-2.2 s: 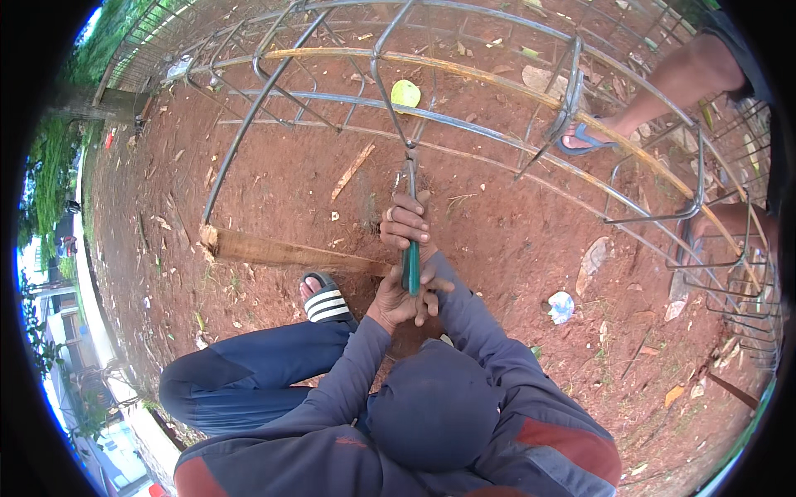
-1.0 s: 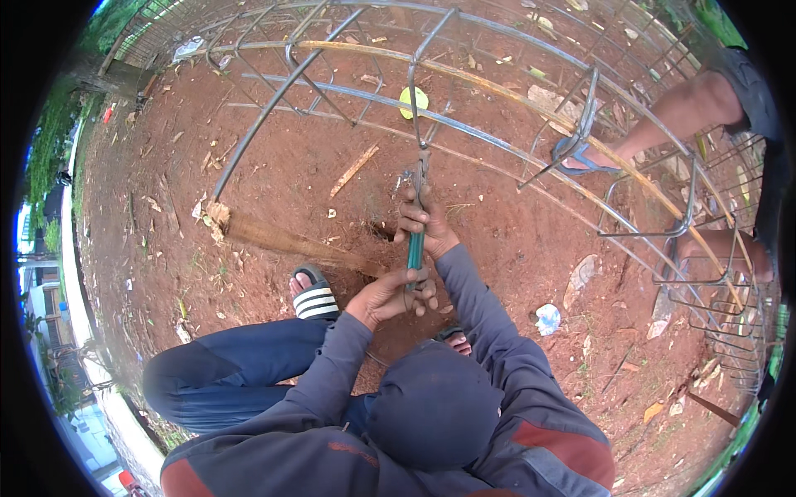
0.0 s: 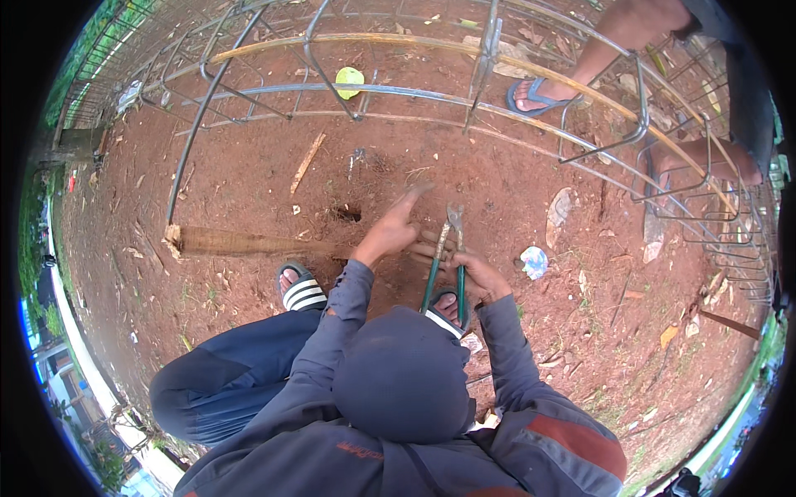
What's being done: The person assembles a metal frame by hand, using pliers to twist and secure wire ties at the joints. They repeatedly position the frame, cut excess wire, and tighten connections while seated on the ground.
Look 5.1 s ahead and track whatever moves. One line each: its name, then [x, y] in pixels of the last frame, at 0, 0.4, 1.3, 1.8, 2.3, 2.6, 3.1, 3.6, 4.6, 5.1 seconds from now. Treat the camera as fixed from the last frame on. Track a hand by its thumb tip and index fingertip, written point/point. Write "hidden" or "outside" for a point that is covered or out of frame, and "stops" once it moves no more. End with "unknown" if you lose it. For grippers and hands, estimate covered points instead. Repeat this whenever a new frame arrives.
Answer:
green-handled pliers: [448, 258] [491, 242] [487, 259] stops
thin tie wire: hidden hidden [504, 205] [516, 220] [517, 228] [507, 222] [472, 150] [467, 119] [465, 112] [484, 147]
left hand: [419, 210]/[420, 192] [405, 152]/[403, 135] [496, 209]/[503, 218] [495, 232]/[495, 214] [498, 240]/[504, 238] [483, 224]/[499, 214] [439, 172]/[442, 170] [474, 147]/[458, 130] [461, 144]/[455, 125] [457, 178]/[462, 178]
right hand: [448, 259]/[428, 232] [484, 256]/[504, 235] [513, 205]/[516, 193] [540, 220]/[540, 212] [542, 227]/[540, 219] [532, 222]/[530, 217] [502, 143]/[515, 127] [484, 107]/[484, 96] [475, 110]/[478, 80] [505, 129]/[509, 119]

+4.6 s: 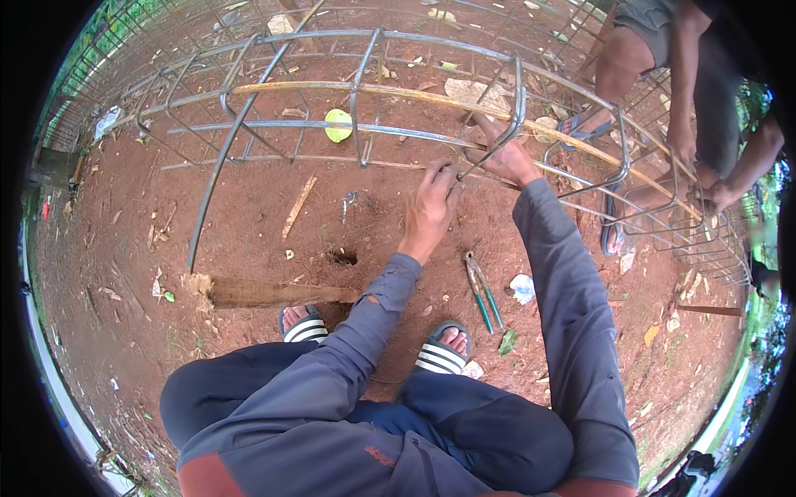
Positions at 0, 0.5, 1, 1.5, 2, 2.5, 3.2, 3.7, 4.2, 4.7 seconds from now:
thin tie wire: [460, 157] [477, 189] [460, 178] [459, 182] [450, 174] [452, 175] [450, 175] [454, 177] [450, 179] [460, 179]
left hand: [459, 188]/[453, 170] [451, 219]/[455, 218] [455, 180]/[462, 180] [448, 205]/[447, 193] [441, 167]/[445, 160] [442, 166]/[446, 158] [444, 172]/[446, 157] [443, 184]/[451, 165] [429, 191]/[436, 182] [441, 182]/[447, 179]
right hand: [468, 154]/[469, 125] [499, 172]/[502, 162] [476, 175]/[479, 165] [472, 186]/[474, 180] [454, 186]/[469, 181] [457, 184]/[470, 180] [456, 184]/[470, 175] [454, 182]/[470, 174] [460, 181]/[467, 170] [463, 182]/[467, 170]

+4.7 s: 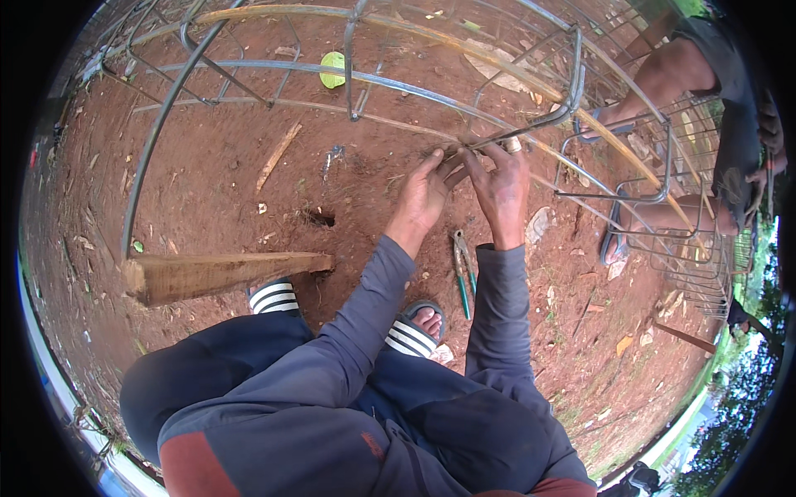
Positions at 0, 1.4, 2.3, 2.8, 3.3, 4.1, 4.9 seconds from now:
green-handled pliers: [465, 271] [465, 271] [465, 271] [465, 271] [484, 271] [474, 227] [481, 218]
thin tie wire: [459, 148] [453, 160] [456, 153] [443, 141] [452, 139] [452, 139] [456, 145]
left hand: [437, 148]/[444, 145] [432, 174]/[436, 165] [457, 175]/[447, 176] [398, 194]/[385, 188] [446, 275]/[431, 276] [416, 221]/[415, 205] [429, 213]/[432, 198]
right hand: [465, 153]/[470, 140] [463, 174]/[473, 161] [437, 171]/[441, 158] [443, 145]/[429, 143] [463, 261]/[470, 250] [465, 258]/[475, 246] [449, 215]/[464, 212]

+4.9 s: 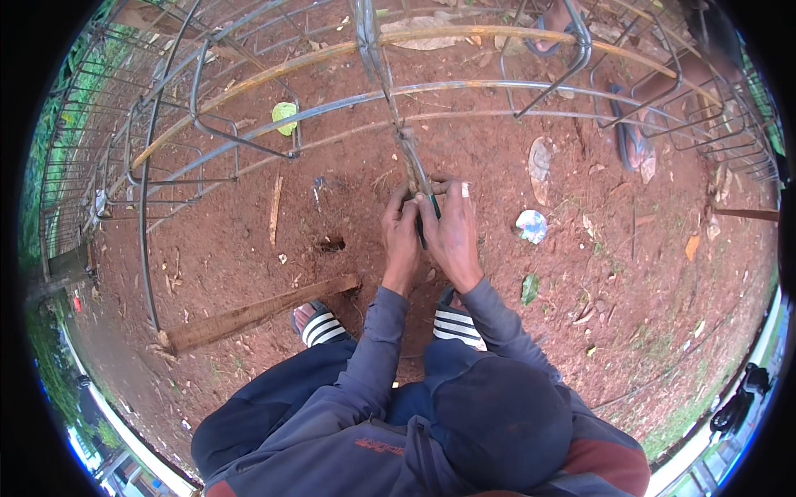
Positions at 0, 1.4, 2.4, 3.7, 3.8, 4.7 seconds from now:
green-handled pliers: [419, 186] [413, 201] [394, 179] [405, 199] [405, 198] [440, 214]
left hand: [415, 200]/[414, 184] [417, 249]/[435, 245] [407, 217]/[386, 209] [419, 264]/[421, 264] [413, 265]/[423, 270] [443, 263]/[435, 264]
right hand: [425, 194]/[440, 183] [414, 147]/[405, 181] [365, 174]/[377, 178] [392, 176]/[396, 202] [401, 175]/[405, 204] [469, 174]/[462, 163]

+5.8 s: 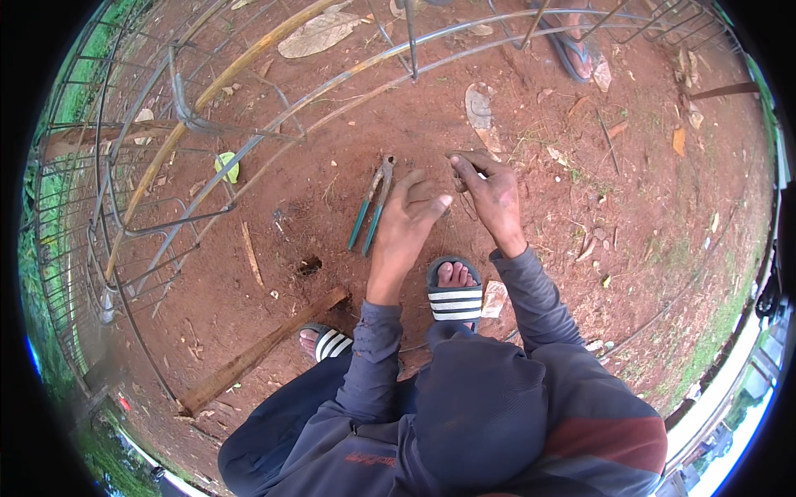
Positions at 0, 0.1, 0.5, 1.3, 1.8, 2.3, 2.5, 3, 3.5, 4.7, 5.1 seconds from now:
thin tie wire: [455, 181] [445, 181] [451, 150] [424, 110] [431, 75] [426, 86] [423, 89] [412, 80] [399, 80] [407, 87] [416, 87]
left hand: [440, 197]/[419, 178] [450, 190]/[436, 174] [420, 176]/[410, 154] [437, 139]/[427, 125] [423, 109]/[420, 90] [429, 115]/[423, 96] [434, 127]/[423, 105] [392, 67]/[386, 64] [359, 72]/[352, 66] [404, 120]/[389, 96] [409, 107]/[397, 74]
right hand: [458, 161]/[454, 158] [448, 167]/[446, 162] [475, 142]/[470, 138] [418, 98]/[421, 98] [445, 62]/[449, 58] [429, 89]/[435, 80] [432, 99]/[435, 87] [426, 99]/[429, 88] [422, 98]/[428, 88] [409, 88]/[426, 84] [414, 89]/[429, 81]

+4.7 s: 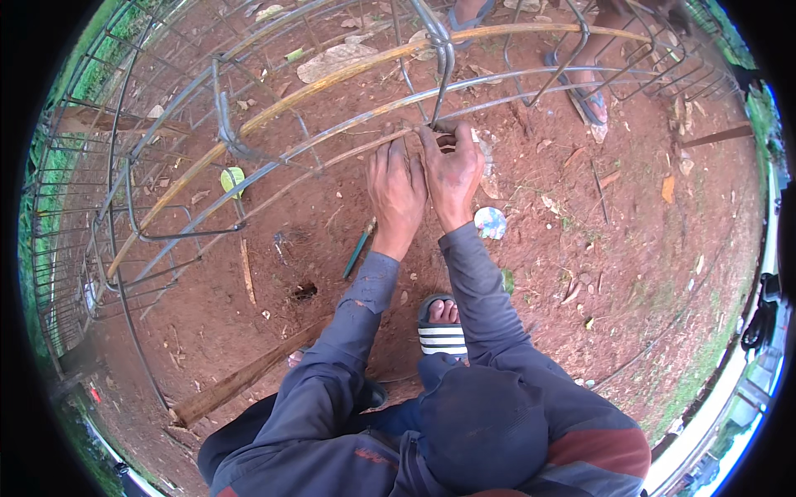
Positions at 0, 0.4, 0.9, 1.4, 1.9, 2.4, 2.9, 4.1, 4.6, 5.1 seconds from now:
green-handled pliers: [362, 244] [362, 244] [362, 244] [362, 244] [362, 244] [362, 244] [362, 244] [416, 200] [437, 171] [446, 179]
thin tie wire: [420, 129] [428, 131] [432, 133] [438, 141] [444, 151] [439, 144] [430, 136] [430, 128] stops
left hand: [415, 163]/[403, 137] [419, 150]/[413, 117] [410, 157]/[418, 124] [440, 168]/[433, 146] [427, 222]/[442, 179] [463, 211]/[464, 166] [455, 199]/[436, 168] [391, 221]/[388, 211] [432, 174]/[430, 170] [446, 188]/[452, 179]
right hand: [424, 133]/[439, 130] [428, 135]/[443, 128] [422, 134]/[445, 129] [425, 119]/[446, 131] [450, 142]/[449, 131] [429, 172]/[436, 150] [441, 142]/[430, 139] [438, 216]/[440, 206] [456, 198]/[462, 180] [445, 196]/[453, 181]

